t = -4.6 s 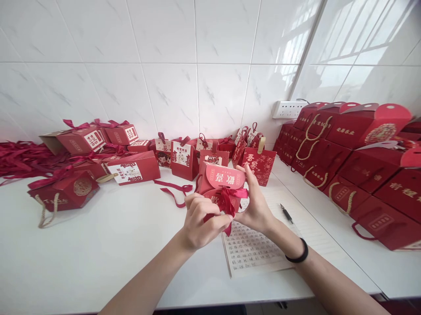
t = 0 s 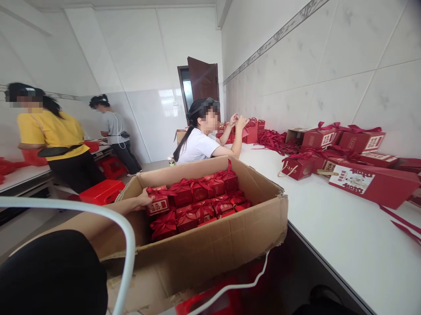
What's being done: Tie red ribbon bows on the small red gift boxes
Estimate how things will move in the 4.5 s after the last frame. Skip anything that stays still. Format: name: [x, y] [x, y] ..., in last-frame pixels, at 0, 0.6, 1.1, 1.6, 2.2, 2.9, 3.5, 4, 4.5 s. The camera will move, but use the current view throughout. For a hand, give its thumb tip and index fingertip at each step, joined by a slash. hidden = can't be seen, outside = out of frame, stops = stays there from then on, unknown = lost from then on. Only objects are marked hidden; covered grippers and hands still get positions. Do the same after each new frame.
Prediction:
small red gift box with bow and printed flap: [157, 202] [167, 198] hidden hidden hidden hidden hidden hidden hidden

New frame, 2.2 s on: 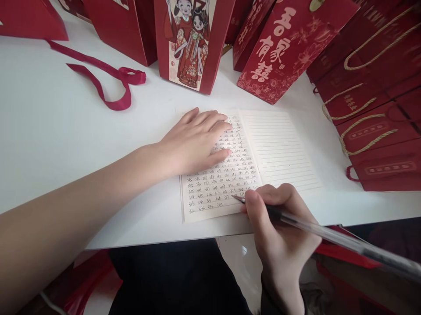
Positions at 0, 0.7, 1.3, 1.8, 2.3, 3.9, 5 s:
black and clear pen: [322, 232] [285, 212] [285, 213] [310, 213] [298, 176] [254, 159] [254, 159]
red floral gift box with loop handle: hidden hidden hidden hidden [147, 91] [5, 100] hidden
loose red ribbon: [111, 82] [111, 82] [111, 82] [111, 82] [111, 82] [111, 82] outside
left hand: [232, 154]/[234, 131] [228, 159]/[232, 125] [218, 145]/[209, 135] [235, 159]/[230, 126] [222, 142]/[220, 140] [192, 199]/[211, 170] unknown
right hand: [247, 192]/[261, 210] [250, 188]/[255, 218] [254, 192]/[260, 220] [262, 187]/[274, 217] [281, 159]/[277, 141] unknown

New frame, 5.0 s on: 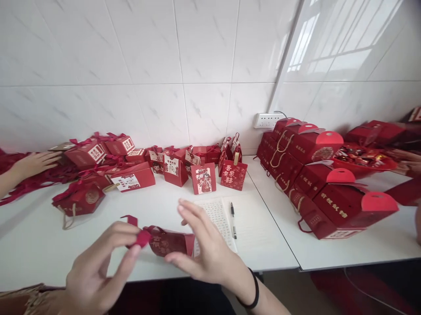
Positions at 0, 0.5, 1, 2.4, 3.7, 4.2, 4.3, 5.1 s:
red floral gift box with loop handle: [170, 242] [170, 248] [175, 249] [177, 246] [169, 268] [167, 272] stops
loose red ribbon: [139, 234] [227, 223] [222, 141] hidden hidden hidden hidden hidden
left hand: [135, 246]/[140, 248] [165, 240]/[160, 217] [162, 234]/[165, 224] [168, 227]/[160, 232] [152, 257]/[165, 236] [156, 255]/[163, 254] [154, 257]/[164, 253] [149, 267]/[166, 244]
right hand: [169, 263]/[179, 210] [226, 198]/[217, 201] [224, 126]/[218, 125] [172, 233]/[169, 229] [173, 253]/[167, 248] [169, 256]/[167, 259] [170, 257]/[165, 261] [171, 258]/[163, 266]

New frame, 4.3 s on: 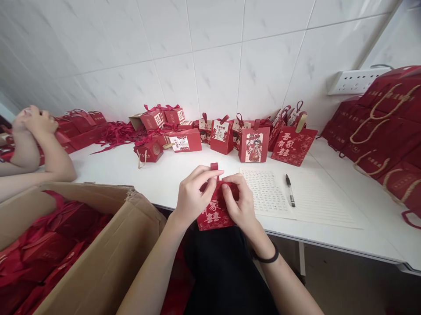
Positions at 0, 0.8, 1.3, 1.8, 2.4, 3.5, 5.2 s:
red floral gift box with loop handle: [216, 207] [217, 203] [218, 204] [217, 205] [220, 204] [218, 211] [230, 144]
left hand: [213, 178]/[223, 177] [207, 187]/[226, 168] [210, 187]/[227, 168] [210, 187]/[227, 168] [210, 184]/[218, 166] [211, 191]/[202, 175] [224, 152]/[219, 145]
right hand: [226, 185]/[222, 185] [227, 186]/[221, 188] [224, 184]/[223, 186] [222, 184]/[223, 187] [221, 183]/[224, 185] [223, 182]/[222, 181] [228, 211]/[222, 217]

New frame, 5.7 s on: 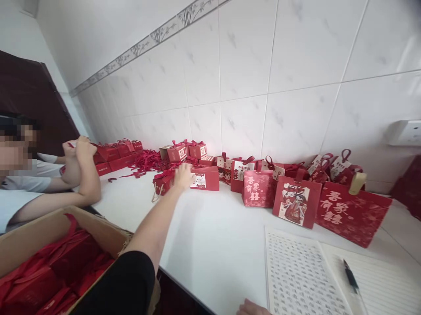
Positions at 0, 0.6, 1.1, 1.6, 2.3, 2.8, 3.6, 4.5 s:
hexagonal red gift box with bow and rope handle: [164, 183] [179, 221] [215, 269] [210, 285] [216, 277] [213, 294] [208, 290] [219, 297]
left hand: [197, 177]/[195, 168] [173, 229]/[173, 205] [196, 248]/[197, 235] [201, 266]/[196, 257] [204, 261]/[210, 244] [204, 269]/[214, 236] [208, 243]/[203, 245] [212, 253]/[195, 273]

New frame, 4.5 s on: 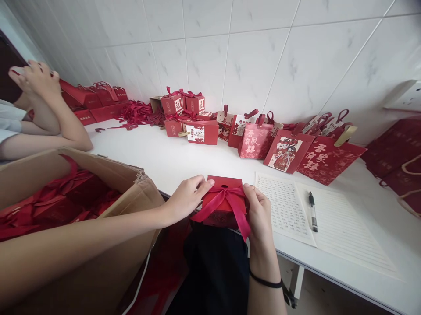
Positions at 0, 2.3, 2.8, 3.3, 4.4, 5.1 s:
black and clear pen: [312, 211] [312, 211] [312, 211] [312, 211] [199, 185] [286, 200]
hexagonal red gift box with bow and rope handle: [222, 202] [77, 201] hidden hidden hidden hidden
open lined notebook with handwritten numbers: [306, 214] [306, 214] [306, 214] [306, 214] [257, 203] [253, 195]
left hand: [215, 180]/[200, 193] [75, 212]/[48, 198] unknown
right hand: [244, 183]/[243, 197] [226, 202]/[225, 206] [230, 199]/[227, 205] [328, 200]/[331, 198] [208, 187]/[200, 185] [264, 189]/[266, 193]

